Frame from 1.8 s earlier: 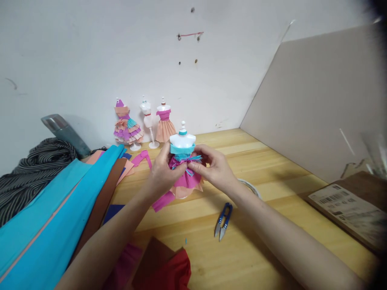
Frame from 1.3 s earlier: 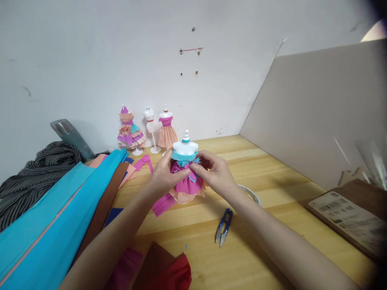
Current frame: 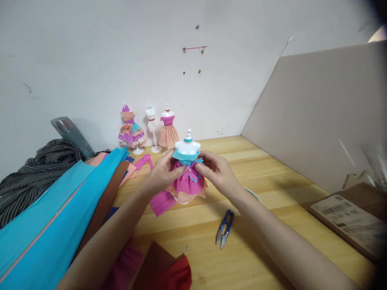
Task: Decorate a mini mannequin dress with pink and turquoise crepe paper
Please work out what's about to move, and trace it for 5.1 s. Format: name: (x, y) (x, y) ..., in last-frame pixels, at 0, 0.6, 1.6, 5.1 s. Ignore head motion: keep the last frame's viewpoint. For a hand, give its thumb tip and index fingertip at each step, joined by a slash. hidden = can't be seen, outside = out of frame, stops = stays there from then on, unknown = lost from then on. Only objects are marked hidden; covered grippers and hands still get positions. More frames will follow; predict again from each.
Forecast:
mini mannequin in turquoise, pink and peach dress with flower: (188, 170) (187, 170) (189, 170) (195, 132)
left hand: (188, 168)/(188, 154) (175, 154)/(176, 142) (158, 152)/(163, 134) (182, 153)/(184, 162)
right hand: (194, 164)/(190, 160) (203, 157)/(196, 161) (201, 170)/(199, 175) (180, 163)/(181, 162)

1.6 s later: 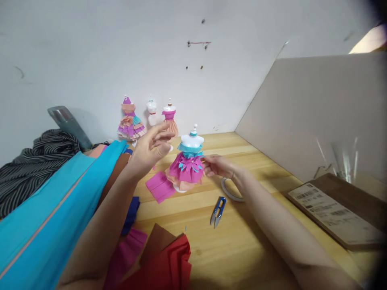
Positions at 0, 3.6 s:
mini mannequin in turquoise, pink and peach dress with flower: (188, 162) (197, 127)
left hand: (169, 144)/(170, 128) (186, 146)/(186, 155)
right hand: (199, 163)/(197, 167) (182, 155)/(182, 154)

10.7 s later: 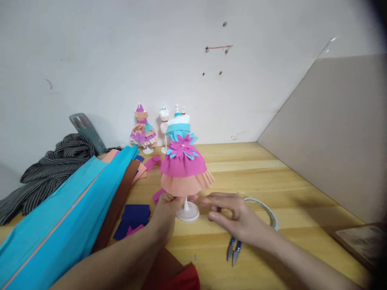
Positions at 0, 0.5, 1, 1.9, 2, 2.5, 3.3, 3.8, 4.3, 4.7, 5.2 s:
mini mannequin in turquoise, pink and peach dress with flower: (183, 161) (189, 164) (190, 168) (191, 168) (190, 168) (192, 169) (197, 172) (198, 173) (198, 173) (201, 174) (203, 175)
blue thread snips: (235, 248) (226, 234) (236, 219) (219, 205) (219, 205) (219, 204) (220, 207) (222, 209) (227, 211) (224, 211) (226, 214)
left hand: (191, 193)/(192, 195) (192, 196)/(197, 202) (192, 199)/(197, 205) (191, 198)/(192, 211) (190, 198)/(192, 211) (191, 199)/(193, 212) (194, 205)/(195, 214) (193, 207)/(196, 215) (193, 206)/(196, 215) (194, 209)/(197, 214) (196, 213)/(199, 213)
right hand: (207, 211)/(200, 210) (235, 231)/(229, 232) (237, 224)/(236, 233) (223, 205)/(232, 223) (222, 205)/(228, 222) (221, 203)/(226, 220) (223, 209)/(227, 223) (224, 211)/(233, 226) (230, 213)/(233, 228) (229, 211)/(231, 228) (231, 215)/(233, 230)

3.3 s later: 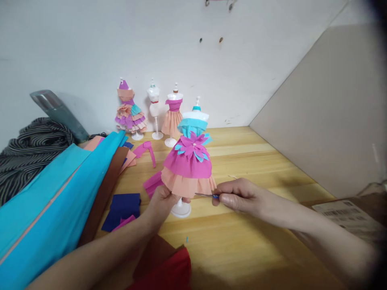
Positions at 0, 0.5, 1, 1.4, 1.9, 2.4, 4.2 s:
blue thread snips: (215, 196) (216, 197) (221, 199) (219, 200) (221, 202) (224, 204) (232, 211)
left hand: (186, 193)/(187, 202) (185, 195)/(187, 202) (185, 194)/(187, 202) (186, 197)/(189, 201) (187, 201)/(191, 200) (187, 201)/(190, 205) (191, 197)/(190, 195)
right hand: (217, 198)/(220, 209) (218, 200)/(226, 211) (226, 201)/(226, 214) (225, 200)/(224, 214) (227, 204)/(225, 216) (231, 204)/(229, 220) (235, 213)/(235, 221)

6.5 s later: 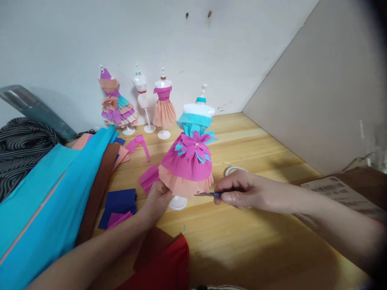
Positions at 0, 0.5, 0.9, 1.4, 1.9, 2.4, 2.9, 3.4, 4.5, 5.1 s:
mini mannequin in turquoise, pink and peach dress with flower: (190, 153) (189, 153) (188, 152) (190, 154) (192, 156) (193, 158) (192, 157) (189, 155) (200, 164) (194, 167)
blue thread snips: (216, 195) (228, 204) (224, 199) (219, 194) (218, 197) (219, 198) (218, 199) (228, 209) (268, 225) (237, 204)
left hand: (187, 193)/(188, 191) (188, 194)/(187, 193) (186, 192)/(186, 191) (189, 195)/(187, 193) (191, 196)/(191, 197) (191, 197)/(190, 196) (190, 197)/(191, 193) (189, 196)/(187, 196) (198, 201)/(196, 215) (203, 212)/(203, 218)
right hand: (220, 200)/(223, 209) (229, 212)/(230, 218) unknown

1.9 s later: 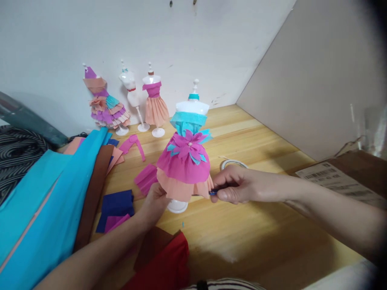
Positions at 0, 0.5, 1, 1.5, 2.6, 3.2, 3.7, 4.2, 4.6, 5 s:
mini mannequin in turquoise, pink and peach dress with flower: (186, 153) (187, 155) (186, 154) (183, 152) (193, 161) (187, 164) (182, 165) (180, 162) stops
blue thread snips: (212, 193) (214, 194) (212, 195) (222, 204) (260, 219) (230, 199) (223, 192) (224, 198) (219, 192) (220, 190)
left hand: (186, 193)/(186, 194) (186, 195)/(186, 193) (185, 195)/(186, 191) (184, 194)/(183, 194) (192, 199)/(192, 212) (196, 210)/(198, 215) (197, 212)/(198, 213) (195, 207)/(196, 211) stops
right hand: (215, 200)/(215, 206) (219, 198)/(218, 207) (219, 199)/(216, 207) (220, 214)/(220, 216) (268, 219)/(251, 204) (238, 203)/(233, 190) (228, 195)/(224, 183) (228, 200)/(224, 188) (221, 195)/(219, 183) (222, 193)/(220, 183)

